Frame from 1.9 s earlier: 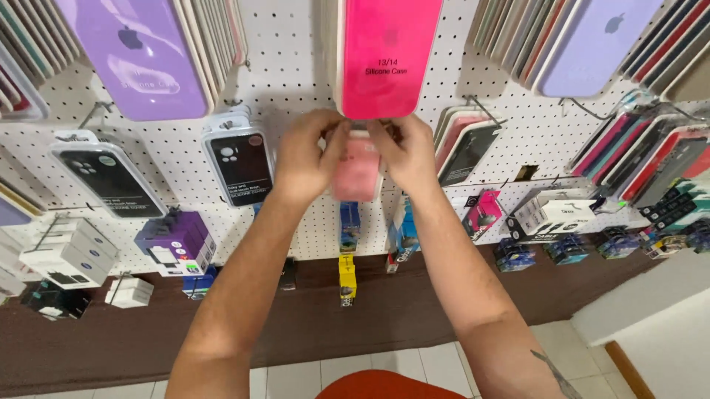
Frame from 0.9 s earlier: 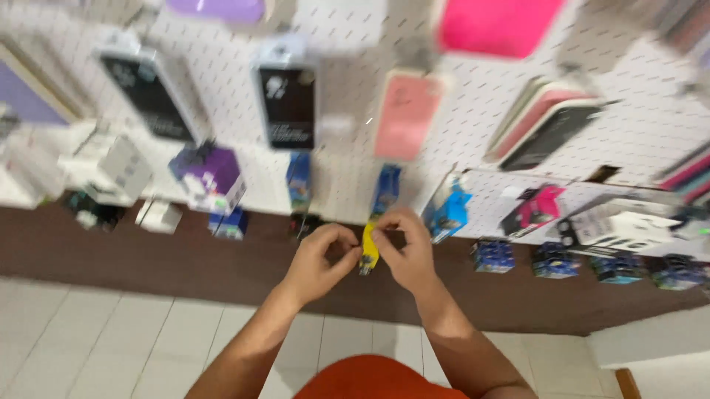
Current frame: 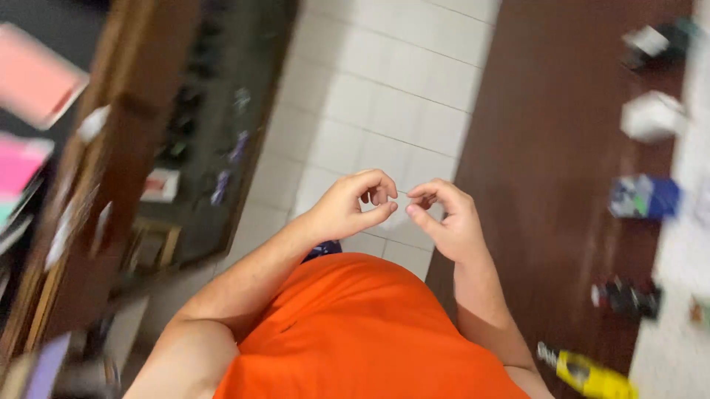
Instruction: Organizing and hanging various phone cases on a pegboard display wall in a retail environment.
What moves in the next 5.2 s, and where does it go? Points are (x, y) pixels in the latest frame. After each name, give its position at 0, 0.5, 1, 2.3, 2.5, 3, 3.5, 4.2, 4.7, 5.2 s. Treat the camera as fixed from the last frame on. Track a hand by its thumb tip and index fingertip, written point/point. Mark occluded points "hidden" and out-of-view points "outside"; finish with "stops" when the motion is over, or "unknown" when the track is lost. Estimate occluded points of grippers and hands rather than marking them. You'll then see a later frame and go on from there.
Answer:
coral packaged phone case: (33, 75) (33, 75) (33, 75) outside outside (34, 52) (207, 81) (516, 361) outside outside
left hand: (390, 207)/(394, 199) (187, 186)/(174, 172) (58, 114)/(13, 94) outside outside (0, 77)/outside (168, 96)/(169, 69) (492, 340)/(522, 324) outside outside
right hand: (406, 208)/(408, 196) (194, 188)/(185, 175) (82, 103)/(67, 64) (36, 77)/(15, 27) (38, 78)/(18, 29) (51, 61)/(51, 51) (216, 103)/(222, 92) (561, 396)/(570, 383) outside outside

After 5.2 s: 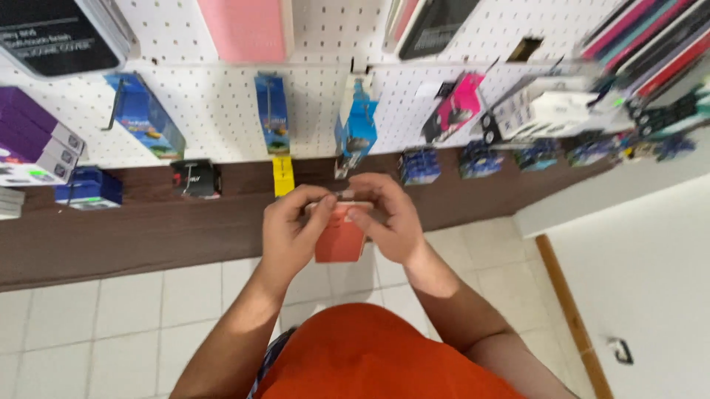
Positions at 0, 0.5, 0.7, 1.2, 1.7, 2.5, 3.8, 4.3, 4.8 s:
coral packaged phone case: (342, 233) (281, 145) (245, 67) (243, 33) outside hidden hidden hidden hidden
left hand: (330, 197)/(335, 200) (256, 96)/(269, 93) outside outside (192, 112)/(183, 106) outside outside outside outside
right hand: (350, 211)/(354, 181) (287, 106)/(280, 91) (257, 4)/outside outside (252, 96)/(257, 82) outside outside outside outside

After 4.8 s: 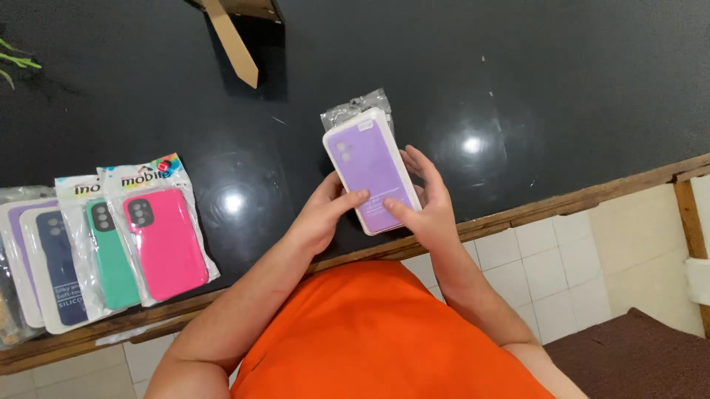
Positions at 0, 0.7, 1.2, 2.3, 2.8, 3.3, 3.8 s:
stack of packaged cases with a lavender front case: (372, 174) (344, 200) (345, 203) (264, 285) (309, 324) (324, 226) (330, 195)
clear phone case in a Fashion Case bag: hidden (381, 161) (383, 164) (268, 224) (298, 248) (329, 165) (332, 145)
left hand: (367, 192)/(356, 167) (335, 219)/(352, 182) (337, 223)/(353, 192) (285, 285)/(261, 259) (332, 317)/(297, 299) (336, 227)/(298, 212) (345, 195)/(284, 192)
right hand: (380, 204)/(409, 150) (380, 214)/(397, 166) (376, 215)/(398, 169) (302, 263)/(280, 237) (337, 284)/(312, 252) (350, 204)/(326, 154) (361, 174)/(337, 156)

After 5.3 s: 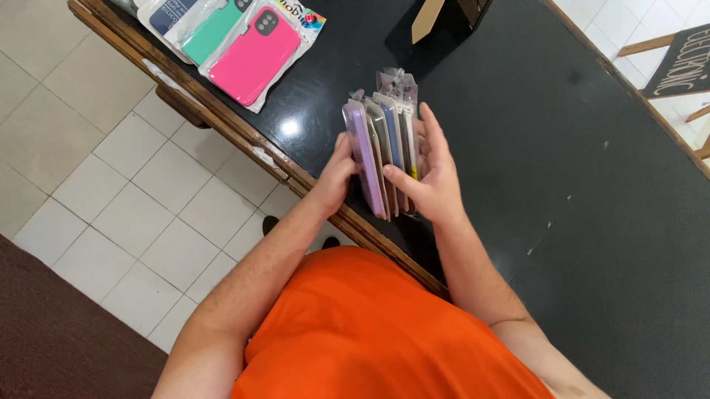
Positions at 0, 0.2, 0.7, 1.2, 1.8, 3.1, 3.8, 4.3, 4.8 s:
clear phone case in a Fashion Case bag: (408, 135) (401, 132) (393, 144) (400, 149) (229, 218) outside outside outside outside
left hand: (358, 169)/(371, 143) (371, 159)/(371, 126) (293, 141)/(298, 125) (320, 165)/(310, 151) (178, 234)/(210, 200) outside outside outside outside
right hand: (381, 170)/(425, 105) (379, 174)/(400, 119) (379, 171)/(368, 150) (402, 171)/(405, 163) (255, 198)/(259, 189) outside outside outside outside

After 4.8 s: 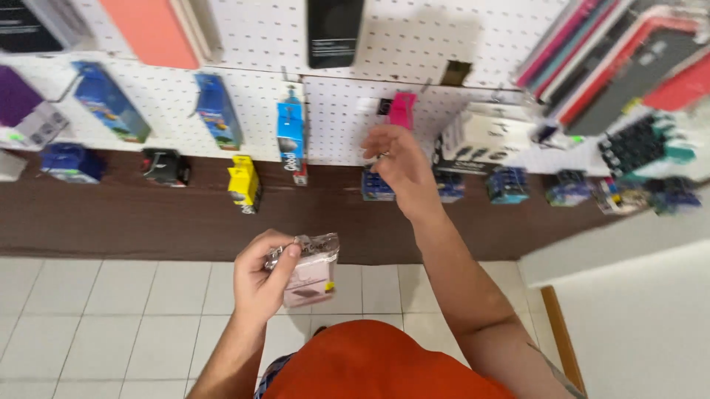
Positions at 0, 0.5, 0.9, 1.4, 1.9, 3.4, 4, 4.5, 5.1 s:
clear phone case in a Fashion Case bag: (308, 275) (277, 279) outside outside outside hidden hidden hidden hidden
bunch of black, pink and green silicone covers: (335, 30) (335, 30) hidden hidden hidden hidden hidden (325, 39) (323, 21)
left hand: (295, 245)/(301, 246) (243, 241)/(248, 238) outside outside outside outside (322, 277)/(314, 247) (324, 33)/outside (317, 32)/outside
right hand: (380, 161)/(373, 134) (321, 239)/(297, 199) outside outside outside outside (369, 281)/(367, 248) (355, 57)/(380, 15) (349, 44)/(366, 4)

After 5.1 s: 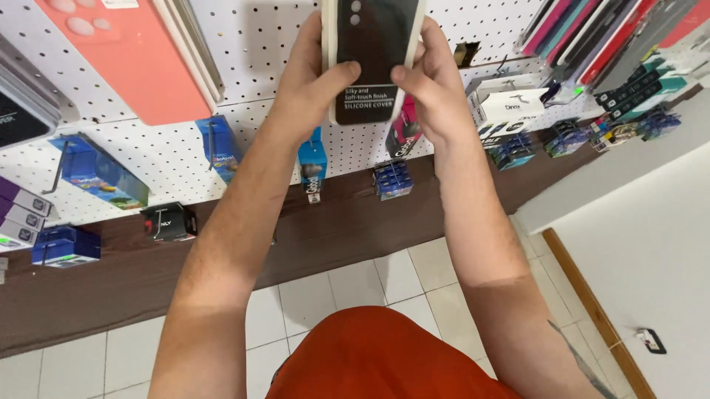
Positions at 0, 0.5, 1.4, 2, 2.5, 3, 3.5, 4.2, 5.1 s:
bunch of black, pink and green silicone covers: (372, 55) (404, 70) (281, 258) outside outside outside outside hidden hidden
left hand: (356, 65)/(348, 17) (382, 39)/(383, 9) (267, 284)/(261, 266) outside outside outside outside unknown
right hand: (392, 70)/(397, 23) (471, 44)/(405, 21) (304, 250)/(285, 232) outside outside outside unknown

